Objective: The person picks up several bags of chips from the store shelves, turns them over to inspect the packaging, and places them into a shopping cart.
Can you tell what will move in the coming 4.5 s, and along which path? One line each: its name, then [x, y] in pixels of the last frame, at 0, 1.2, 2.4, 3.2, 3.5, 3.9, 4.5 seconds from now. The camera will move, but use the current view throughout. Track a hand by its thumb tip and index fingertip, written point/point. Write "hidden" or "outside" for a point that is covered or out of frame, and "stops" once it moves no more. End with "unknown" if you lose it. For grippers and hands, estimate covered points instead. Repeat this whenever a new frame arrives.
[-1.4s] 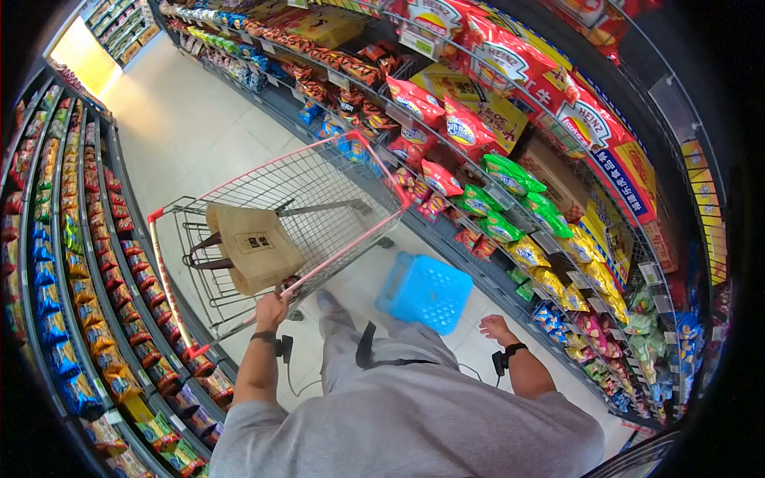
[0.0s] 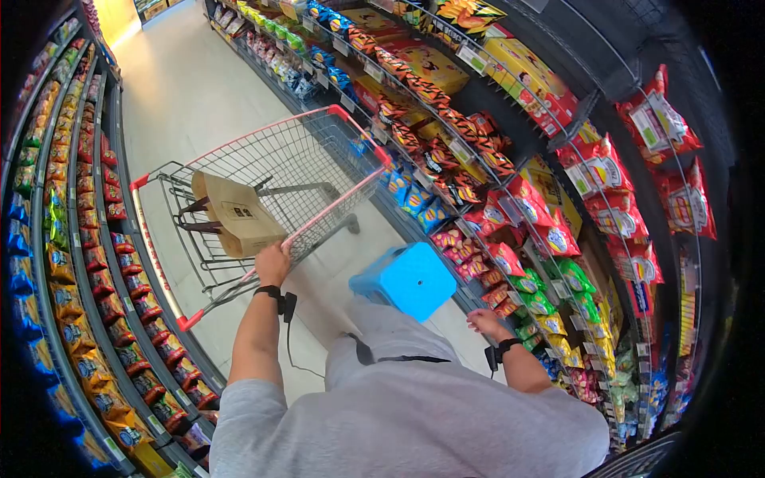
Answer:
shopping cart with red trim: [263, 206] [257, 133] [259, 116] [251, 99] stops
orange and black Lay's chip bag: [493, 161] [480, 146] [373, 91] [352, 77] [362, 82] [351, 82] [325, 65]
left hand: [289, 244]/[281, 249] [308, 143]/[318, 131] [316, 137]/[326, 121] [346, 59]/[345, 54] [350, 72]/[350, 70] [337, 76]/[335, 74] [320, 65]/[321, 59]
right hand: [469, 316]/[467, 316] [501, 150]/[502, 150] [402, 79]/[401, 80] [363, 68]/[371, 70] [372, 71]/[371, 79] [360, 69]/[360, 76] [345, 58]/[360, 49]

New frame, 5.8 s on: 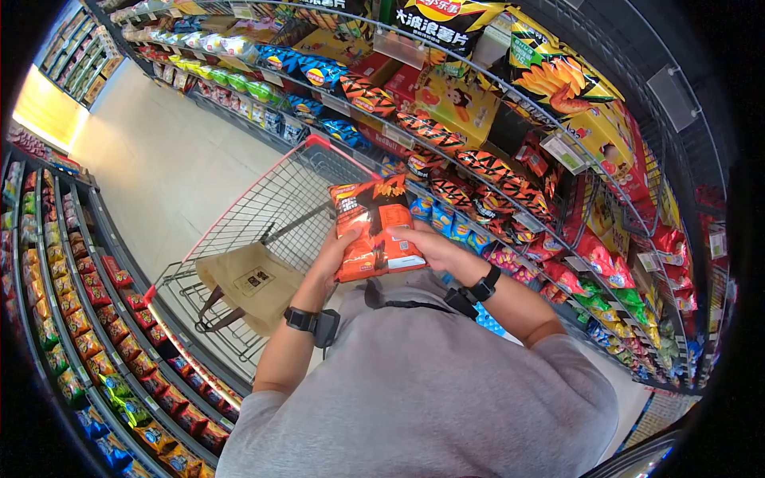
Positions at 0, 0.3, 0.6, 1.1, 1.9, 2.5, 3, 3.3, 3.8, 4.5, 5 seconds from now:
orange and black Lay's chip bag: [375, 227] [373, 225] [341, 213] [342, 236] [330, 241] [337, 228] stops
left hand: [358, 228]/[359, 219] [357, 227]/[352, 216] [349, 224]/[335, 209] [322, 238]/[331, 236] [317, 241]/[305, 236] [355, 280]/[405, 210] unknown
right hand: [390, 230]/[382, 226] [388, 231]/[381, 220] [354, 249]/[356, 209] [356, 239]/[353, 229] [417, 232]/[411, 230] [471, 265]/[468, 265] [472, 273]/[469, 273] [472, 286]/[471, 287] [471, 285]/[470, 285] [469, 285]/[467, 286] [467, 289]/[465, 290]

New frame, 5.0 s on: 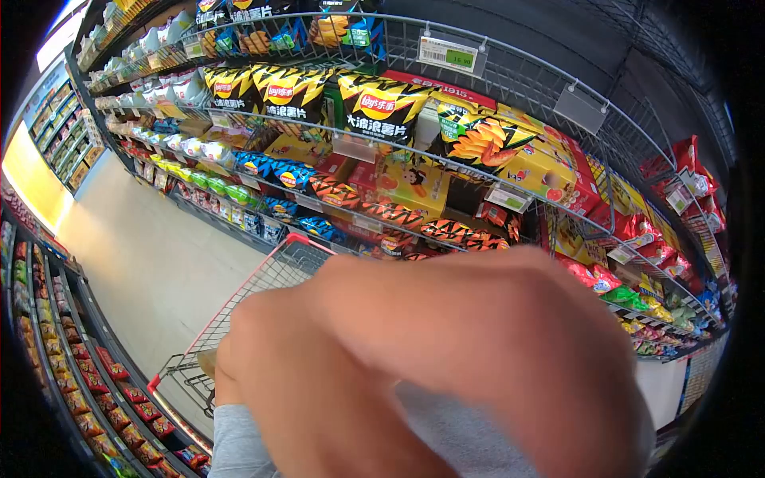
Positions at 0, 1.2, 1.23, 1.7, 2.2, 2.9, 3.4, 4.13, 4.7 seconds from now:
orange and black Lay's chip bag: [484, 241] [485, 243] [485, 243] [518, 244] [459, 279] [429, 260] [417, 263] [419, 287] [423, 284]
left hand: outside/[543, 447] [375, 339]/[382, 331] [375, 338]/[382, 330] [418, 300]/[418, 286] [466, 275]/[456, 255] [428, 270]/[410, 247] [407, 265]/[390, 249] [413, 295]/[400, 274] [424, 302]/[402, 276]
right hand: [458, 343]/[457, 345] [505, 256]/[508, 247] [505, 255]/[508, 247] [545, 251]/[545, 249] [493, 256]/[491, 248] [448, 253]/[442, 248] [433, 271]/[428, 260] [451, 265]/[443, 245] [450, 254]/[441, 248]

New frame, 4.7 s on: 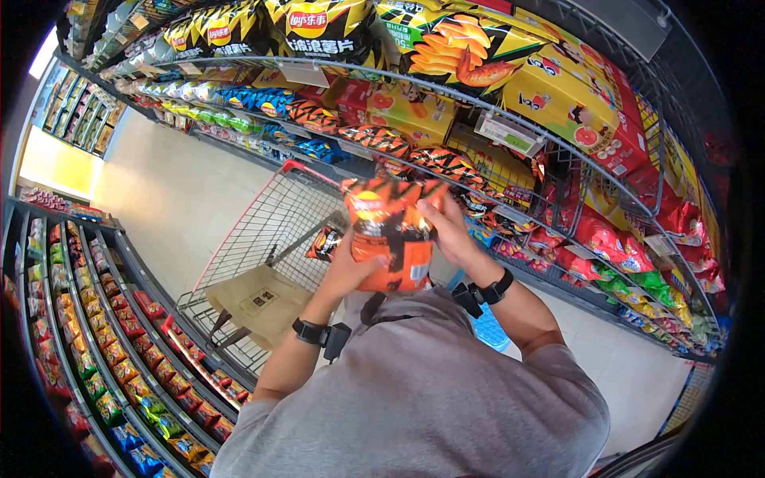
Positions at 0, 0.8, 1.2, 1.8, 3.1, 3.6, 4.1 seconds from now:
orange and black Lay's chip bag: [392, 234] [365, 241] [350, 236] [336, 270] [322, 254] [308, 260] [308, 260]
orange and black Lay's chip bag: [445, 163] [445, 163] [445, 163] [445, 163] [438, 157] [333, 225] [297, 234]
left hand: [384, 260]/[367, 222] [345, 251]/[345, 240] [312, 254]/[306, 240] [283, 270]/[291, 274] [341, 236]/[339, 221] [309, 248]/[307, 201] [272, 235]/[272, 217]
right hand: [421, 202]/[417, 191] [368, 234]/[361, 230] [322, 245]/[331, 221] [295, 264]/[301, 253] [464, 172]/[465, 164] [350, 186]/[348, 194] [287, 228]/[296, 218]

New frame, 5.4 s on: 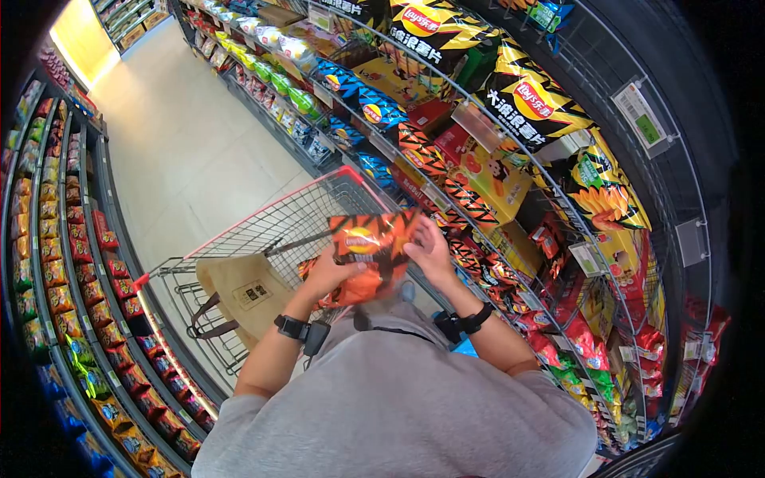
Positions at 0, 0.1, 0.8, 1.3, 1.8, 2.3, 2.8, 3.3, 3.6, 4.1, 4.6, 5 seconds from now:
orange and black Lay's chip bag: [372, 256] [378, 269] [386, 254] [383, 258] [383, 251] [338, 251] [338, 271] [327, 278] [337, 288] [333, 306] stops
orange and black Lay's chip bag: [470, 201] [470, 201] [470, 201] [470, 201] [470, 201] [470, 201] [470, 201] [470, 201] [468, 200] [477, 201] [399, 273] [380, 271]
left hand: [364, 265]/[361, 242] [372, 279]/[365, 251] [370, 256]/[362, 240] [365, 256]/[362, 248] [359, 256]/[346, 235] [334, 251]/[334, 243] [332, 272]/[330, 267] [318, 280]/[315, 279] [318, 292]/[316, 294] [312, 287]/[305, 280] [390, 282]/[390, 238] [374, 253]/[371, 238]
right hand: [404, 244]/[411, 218] [407, 246]/[408, 226] [403, 253]/[395, 240] [398, 251]/[387, 249] [390, 253]/[392, 236] [366, 258]/[375, 231] [358, 274]/[356, 270] [475, 224]/[482, 216] [486, 218]/[492, 212] [503, 218]/[502, 218] [445, 248]/[444, 246] [401, 276]/[403, 247]

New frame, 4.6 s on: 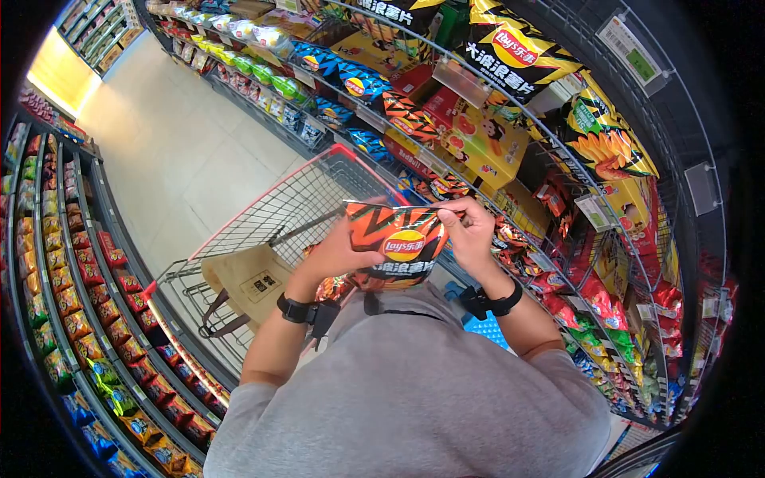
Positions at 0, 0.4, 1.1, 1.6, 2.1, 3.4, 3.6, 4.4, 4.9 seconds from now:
orange and black Lay's chip bag: [397, 244] [378, 245] [386, 240] [391, 224] [347, 210] [377, 230] [382, 230] [370, 224] [370, 222]
left hand: [385, 254]/[382, 208] [368, 226]/[364, 211] [377, 244]/[370, 230] [377, 247]/[361, 223] [361, 222]/[339, 202] [365, 234]/[357, 214] [370, 237]/[364, 220] [362, 232]/[355, 219] [361, 229]/[355, 216]
right hand: [441, 212]/[439, 210] [398, 246]/[398, 216] [401, 237]/[392, 237] [406, 228]/[403, 222] [377, 264]/[370, 221] [394, 229]/[386, 221] [398, 223]/[388, 221] [388, 238]/[379, 223] [388, 239]/[381, 219]

